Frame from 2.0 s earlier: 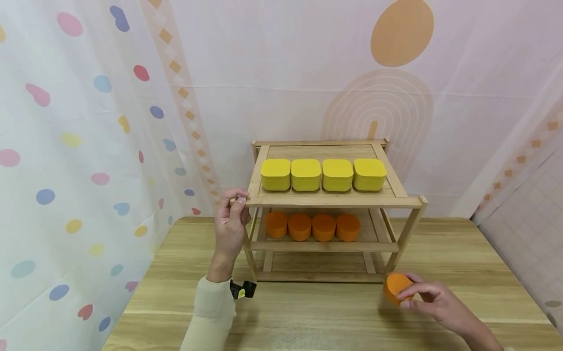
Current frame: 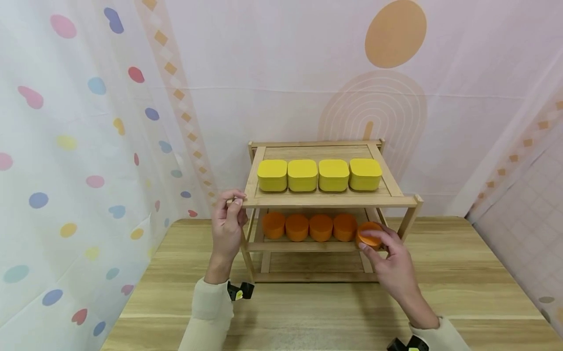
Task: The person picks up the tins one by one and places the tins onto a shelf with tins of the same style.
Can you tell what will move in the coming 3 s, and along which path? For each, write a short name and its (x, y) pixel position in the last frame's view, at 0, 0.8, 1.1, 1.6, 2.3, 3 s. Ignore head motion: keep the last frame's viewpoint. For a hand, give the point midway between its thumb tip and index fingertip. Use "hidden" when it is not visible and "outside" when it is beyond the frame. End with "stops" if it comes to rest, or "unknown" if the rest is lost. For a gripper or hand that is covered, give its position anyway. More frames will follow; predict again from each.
right hand: (346, 239) (353, 243) (354, 240) (350, 236) (351, 235) (353, 227)

